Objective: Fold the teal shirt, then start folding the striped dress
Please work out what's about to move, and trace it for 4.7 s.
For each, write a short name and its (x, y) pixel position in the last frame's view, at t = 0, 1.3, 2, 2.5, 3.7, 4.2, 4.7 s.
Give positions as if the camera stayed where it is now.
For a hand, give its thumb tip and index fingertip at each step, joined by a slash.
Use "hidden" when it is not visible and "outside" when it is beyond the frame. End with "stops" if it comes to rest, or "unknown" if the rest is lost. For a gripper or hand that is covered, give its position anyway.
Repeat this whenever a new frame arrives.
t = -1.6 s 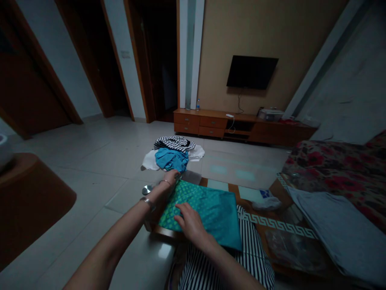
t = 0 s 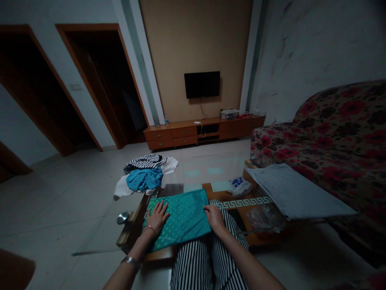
teal patterned shirt: (180, 217) (215, 203) (216, 200) (216, 181) (220, 159) stops
black and white striped dress: (145, 163) (145, 163) (145, 163) (145, 163) (145, 163) (151, 156) (160, 146)
left hand: (168, 214)/(168, 204) (205, 216)/(205, 205) (215, 221)/(214, 210) (213, 193)/(212, 186) (203, 165)/(203, 161) unknown
right hand: (207, 211)/(203, 209) (240, 186)/(236, 186) (235, 203)/(231, 194) (228, 186)/(226, 181) (229, 160)/(229, 160) (229, 170)/(228, 170) (213, 171)/(211, 165)

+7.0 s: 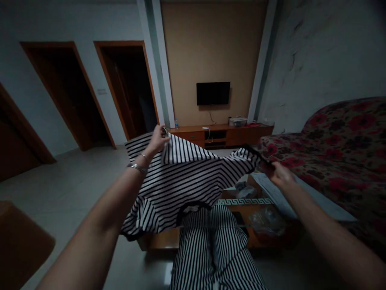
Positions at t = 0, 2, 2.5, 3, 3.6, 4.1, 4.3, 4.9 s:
black and white striped dress: (184, 181) (198, 188) (208, 192) (199, 190) (197, 187) (217, 209) (216, 210) (215, 205)
left hand: (168, 139)/(165, 128) (161, 145)/(160, 142) (193, 204)/(195, 196) (171, 193)/(173, 193) (192, 233)/(201, 227) (186, 221)/(192, 218) (196, 196)/(201, 195) (199, 171)/(196, 167)
right hand: (270, 162)/(268, 160) (221, 156)/(220, 156) (222, 188)/(219, 185) (229, 203)/(224, 202) (225, 195)/(225, 188) (274, 233)/(274, 228) (255, 205)/(249, 201) (232, 188)/(230, 184)

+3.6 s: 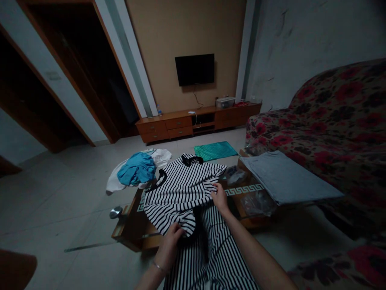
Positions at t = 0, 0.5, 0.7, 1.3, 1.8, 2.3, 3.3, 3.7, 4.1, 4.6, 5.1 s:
black and white striped dress: (181, 189) (204, 212) (204, 211) (204, 202) (200, 201) (195, 200) (203, 196) (199, 198) (196, 201) stops
left hand: (177, 246)/(188, 236) (167, 237)/(175, 230) (181, 198)/(187, 196) (184, 166)/(181, 162) (181, 168)/(177, 164) (182, 177)/(180, 171) (185, 178)/(183, 171) (181, 216)/(183, 204) (144, 243)/(160, 229) (169, 242)/(181, 233) (162, 252)/(180, 237)
right hand: (214, 193)/(213, 184) (266, 229)/(266, 221) (246, 199)/(240, 195) (221, 181)/(219, 176) (221, 167)/(221, 163) (213, 171)/(212, 166) (235, 186)/(235, 179) (237, 210)/(233, 203) (255, 232)/(252, 216) (252, 225)/(240, 213) (257, 225)/(244, 217)

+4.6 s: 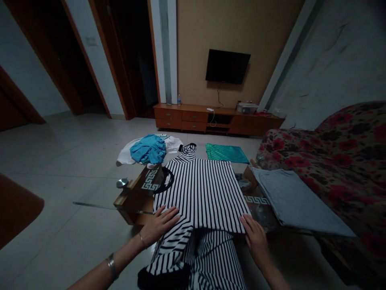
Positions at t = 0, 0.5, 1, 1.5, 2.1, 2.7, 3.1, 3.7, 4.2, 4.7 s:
black and white striped dress: (200, 195) (199, 196) (199, 196) (199, 196) (199, 225) (202, 201) (203, 200) (203, 200) (204, 197) (192, 201)
left hand: (168, 223)/(180, 218) (160, 230)/(180, 221) (164, 232)/(179, 224) (165, 233)/(178, 224) (159, 257)/(173, 256) (165, 187)/(166, 194) (182, 169)/(180, 177) (181, 169)/(180, 173) (166, 198)/(175, 191) (164, 157)/(163, 152)
right hand: (250, 233)/(241, 218) (256, 234)/(245, 223) (253, 234)/(247, 223) (252, 236)/(241, 224) (270, 264)/(260, 260) (256, 196)/(252, 196) (235, 182)/(234, 182) (240, 183)/(240, 179) (196, 198)/(189, 196) (199, 160)/(200, 158)

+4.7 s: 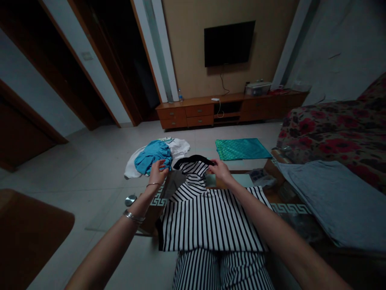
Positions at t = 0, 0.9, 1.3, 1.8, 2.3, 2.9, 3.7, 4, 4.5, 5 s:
black and white striped dress: (208, 217) (210, 217) (214, 216) (215, 214) (213, 214) (217, 205) (212, 211) (215, 209) (219, 233) (217, 223)
left hand: (167, 170)/(166, 163) (170, 203)/(167, 204) (195, 206)/(194, 193) (195, 205)/(191, 192) (195, 205)/(191, 192) (195, 199)/(191, 187) (161, 214)/(156, 204) (185, 208)/(182, 197) (186, 228)/(184, 214) (209, 219)/(207, 203)
right hand: (210, 168)/(209, 164) (246, 195)/(241, 190) (219, 188)/(220, 189) (245, 198)/(244, 190) (228, 219)/(227, 208) (260, 208)/(259, 200) (250, 215)/(248, 205) (253, 215)/(250, 204) (275, 246)/(270, 233) (203, 170)/(204, 167)

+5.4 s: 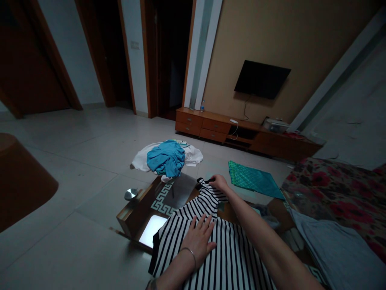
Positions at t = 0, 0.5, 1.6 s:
black and white striped dress: (220, 250) (223, 260) (219, 256)
left hand: (217, 244)/(216, 224) (215, 245)/(212, 222) (219, 238)/(210, 216)
right hand: (210, 181)/(210, 180) (212, 202)/(210, 203) (221, 182)/(221, 180)

